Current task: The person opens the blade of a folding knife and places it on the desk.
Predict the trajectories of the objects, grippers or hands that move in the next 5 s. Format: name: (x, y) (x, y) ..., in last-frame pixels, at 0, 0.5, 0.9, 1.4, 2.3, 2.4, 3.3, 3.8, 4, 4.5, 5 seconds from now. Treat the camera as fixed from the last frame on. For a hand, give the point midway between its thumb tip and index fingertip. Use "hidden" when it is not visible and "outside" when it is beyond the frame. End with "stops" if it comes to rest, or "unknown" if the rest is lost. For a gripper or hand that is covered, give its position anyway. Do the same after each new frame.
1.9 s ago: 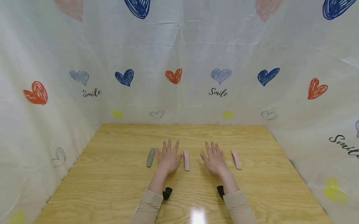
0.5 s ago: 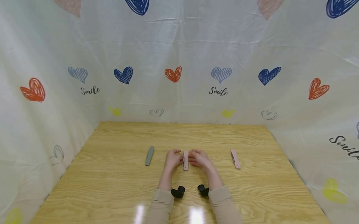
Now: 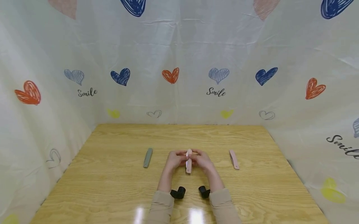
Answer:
pink folding knife: (189, 161) (190, 161) (190, 160) (190, 160) (191, 159) (191, 159) (193, 160) (193, 158) (193, 156) (192, 153) (191, 150)
left hand: (186, 156) (187, 154) (186, 153) (186, 153) (185, 152) (185, 152) (182, 151) (179, 149) (177, 148) (175, 148) (174, 148)
right hand: (188, 153) (189, 152) (188, 151) (188, 150) (190, 150) (191, 150) (195, 148) (198, 147) (199, 146) (202, 146) (204, 145)

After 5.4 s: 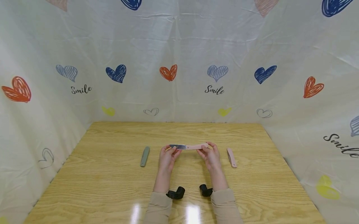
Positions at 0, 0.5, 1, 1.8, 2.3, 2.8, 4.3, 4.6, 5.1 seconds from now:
left hand: (171, 147) (171, 147) (170, 147) (171, 148) (171, 149) (172, 149) (136, 149) (135, 155) (138, 157)
right hand: (203, 145) (203, 145) (204, 145) (202, 147) (200, 149) (201, 148) (151, 152) (146, 154) (146, 155)

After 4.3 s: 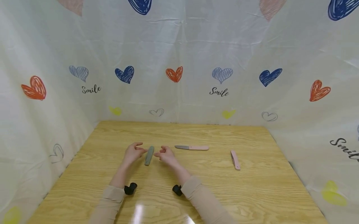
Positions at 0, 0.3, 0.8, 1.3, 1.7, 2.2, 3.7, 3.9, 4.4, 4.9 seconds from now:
green folding knife: (149, 156) (149, 156) (150, 156) (152, 157) (157, 154) (176, 153) (191, 162) stops
left hand: (141, 148) (141, 154) (143, 156) (146, 155) (152, 151) (172, 149) (186, 155) stops
right hand: (155, 151) (151, 153) (151, 154) (153, 154) (158, 150) (174, 146) (188, 153) stops

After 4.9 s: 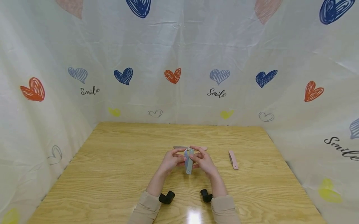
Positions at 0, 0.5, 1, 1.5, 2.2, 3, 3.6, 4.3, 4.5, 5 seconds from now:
green folding knife: (190, 162) (191, 163) (191, 162) (192, 161) (191, 156) (190, 152) (190, 151) (191, 150) stops
left hand: (184, 154) (182, 155) (180, 153) (178, 151) (175, 149) stops
right hand: (189, 152) (191, 151) (194, 151) (198, 150) (203, 149) (203, 149) (204, 150) (206, 150) stops

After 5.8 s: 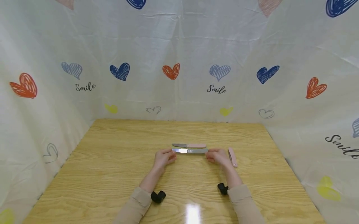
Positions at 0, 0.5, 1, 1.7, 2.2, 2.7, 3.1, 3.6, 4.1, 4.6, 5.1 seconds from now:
pink folding knife: (233, 157) (233, 157) (233, 157) (233, 157) (233, 157) (233, 157) (233, 157) (233, 157) (233, 157) (230, 151) (218, 150)
left hand: (171, 152) (172, 155) (172, 155) (174, 151) (190, 146) (223, 150) (227, 153) (229, 157) (231, 156) (228, 149) (216, 145)
right hand: (206, 153) (205, 155) (205, 155) (205, 154) (218, 150) (235, 150) (239, 154) (236, 156) (234, 156) (231, 150) (219, 145)

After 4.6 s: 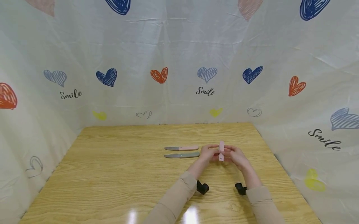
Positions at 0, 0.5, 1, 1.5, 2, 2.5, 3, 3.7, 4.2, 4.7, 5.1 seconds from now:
pink folding knife: (222, 151) (210, 151) (196, 158) (190, 165) (188, 167) (187, 167) (187, 165) stops
left hand: (219, 149) (208, 146) (195, 154) (188, 160) (186, 161) (184, 160) (183, 159) (183, 158) (181, 157) (179, 156) (176, 155)
right hand: (222, 150) (210, 146) (195, 152) (187, 158) (185, 159) (185, 159) (185, 157) (187, 157) (189, 157) (190, 157) (193, 157)

